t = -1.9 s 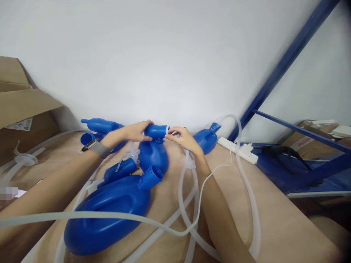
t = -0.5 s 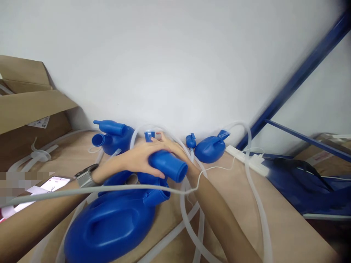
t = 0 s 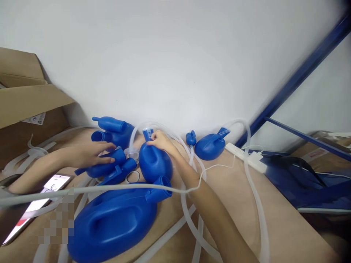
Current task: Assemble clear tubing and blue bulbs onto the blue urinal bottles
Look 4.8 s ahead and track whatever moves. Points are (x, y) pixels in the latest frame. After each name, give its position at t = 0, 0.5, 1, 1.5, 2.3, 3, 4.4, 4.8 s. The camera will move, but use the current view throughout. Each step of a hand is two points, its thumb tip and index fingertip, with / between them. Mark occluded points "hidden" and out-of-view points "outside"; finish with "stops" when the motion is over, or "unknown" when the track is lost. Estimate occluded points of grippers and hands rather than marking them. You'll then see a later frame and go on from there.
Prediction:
blue bulb attachment with nozzle: (104, 164) (93, 186) stops
blue bulb attachment with handle: (191, 138) (191, 138) (191, 138) (191, 138) (191, 138) (188, 136) (164, 160) (161, 164)
blue urinal bottle: (155, 162) (161, 166) (161, 167) (162, 166) (159, 166) (159, 169) stops
long clear tube: (260, 208) (260, 208) (260, 208) (260, 208) (260, 208) (260, 208) (288, 232) (279, 227)
translucent plastic cap: hidden hidden hidden hidden hidden hidden (137, 151) (133, 181)
left hand: (115, 157)/(116, 150) (144, 135)/(148, 135) (139, 127)/(140, 125) (142, 138)/(137, 133) (140, 137)/(133, 139) (130, 144)/(125, 147) (144, 136)/(139, 134) (152, 158)/(134, 166)
right hand: (146, 143)/(152, 141) (150, 149)/(150, 137) (147, 154)/(143, 136) (149, 156)/(141, 138) (144, 150)/(142, 141) (189, 133)/(187, 133) (168, 173)/(171, 166) (164, 177)/(167, 168)

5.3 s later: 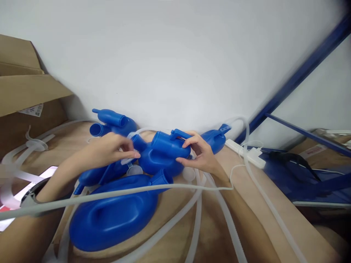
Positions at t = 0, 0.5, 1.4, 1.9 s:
blue bulb attachment with handle: (171, 146) (143, 134) (150, 141) (153, 147)
left hand: (143, 153)/(130, 157) (148, 136)/(140, 125) (156, 142)/(146, 129) (161, 151)/(152, 135)
right hand: (177, 160)/(182, 148) (167, 159)/(168, 138) (175, 145)/(173, 149) (175, 149)/(174, 152)

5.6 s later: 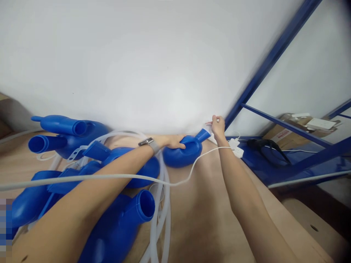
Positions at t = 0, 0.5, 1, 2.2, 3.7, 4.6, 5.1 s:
blue urinal bottle: (183, 151) (172, 143) (174, 141) (169, 142) stops
large blue urinal bottle: (110, 234) (110, 234) (110, 234) (110, 234) (111, 224) (113, 225) (109, 225)
long clear tube: (219, 121) (221, 139) outside stops
white plastic ring: hidden (192, 145) (191, 139) hidden (157, 199) stops
left hand: (186, 148)/(189, 141) (169, 135)/(168, 130) unknown
right hand: (212, 112)/(207, 118) (197, 136)/(196, 140) (187, 138)/(192, 146) (155, 190)/(156, 188) (141, 202)/(143, 196) (136, 206)/(136, 189) (133, 221)/(137, 183)

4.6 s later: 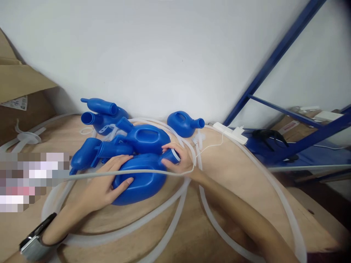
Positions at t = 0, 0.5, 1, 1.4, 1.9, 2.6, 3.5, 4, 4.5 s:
blue bulb attachment with handle: (114, 149) (114, 149) (114, 149) (114, 149) (114, 149) (114, 149) (114, 149) (114, 152) (83, 150)
large blue urinal bottle: (140, 179) (139, 179) (139, 177) (140, 177) (139, 177) (140, 177) (141, 178) (146, 183) (146, 183)
white plastic ring: (175, 154) (176, 153) (176, 153) (176, 154) (176, 156) (177, 156) (180, 157) (190, 169) (190, 169)
left hand: (130, 176)/(133, 157) (129, 175)/(132, 157) (128, 175)/(131, 157) (127, 175)/(131, 158) (126, 171)/(133, 158) (126, 170)/(134, 157) (113, 163)/(118, 150) (117, 158)/(109, 142) (80, 149)/(57, 126)
right hand: (162, 159)/(161, 148) (160, 166)/(163, 141) (180, 169)/(186, 134) (163, 168)/(165, 140) (164, 160)/(164, 147) (165, 160)/(163, 147) (169, 167)/(169, 145) (173, 157)/(169, 153) unknown

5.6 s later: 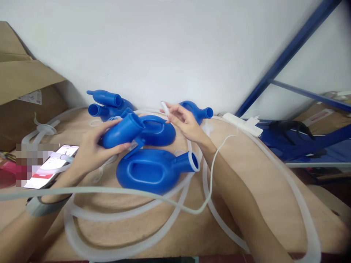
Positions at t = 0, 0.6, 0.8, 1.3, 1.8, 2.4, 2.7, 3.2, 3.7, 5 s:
blue bulb attachment with handle: (123, 131) (145, 131) (145, 132) (147, 136) (143, 137) (146, 138) (145, 140) (145, 139) (144, 133) (154, 133)
white plastic ring: (165, 109) (168, 123) (169, 124) (170, 128) (168, 131) (169, 132) (168, 133) (167, 135) (165, 127) (172, 125)
left hand: (131, 141)/(121, 120) (155, 145)/(151, 116) (154, 145)/(152, 117) (155, 149)/(152, 119) (152, 151)/(150, 121) (154, 152)/(151, 122) (149, 153)/(155, 124) (146, 151)/(150, 124) (148, 143)/(144, 118) (160, 141)/(152, 120)
right hand: (168, 115)/(169, 116) (166, 132)/(160, 114) (165, 130)/(158, 114) (155, 139)/(150, 121) (150, 151)/(144, 117) (151, 154)/(145, 114) (151, 163)/(144, 114) (156, 161)/(154, 112) (179, 173)/(164, 128) unknown

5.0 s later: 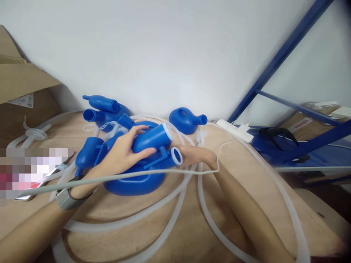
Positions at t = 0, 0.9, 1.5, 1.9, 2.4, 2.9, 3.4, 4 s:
blue bulb attachment with handle: (150, 139) (148, 146) (153, 153) (154, 156) (155, 151) (136, 128) (138, 129) (141, 130)
white plastic ring: (167, 131) (173, 139) (179, 147) (178, 148) (176, 144) (152, 113) (154, 114) (157, 116)
translucent cap with strap: hidden (183, 139) (183, 147) (181, 148) (179, 143) (155, 112) (157, 114) (160, 116)
left hand: (156, 147)/(149, 127) (152, 157)/(146, 133) (152, 168)/(153, 143) (154, 171)/(161, 145) (155, 164)/(159, 142) (140, 130)/(131, 116) (145, 134)/(133, 118) (146, 136)/(136, 120)

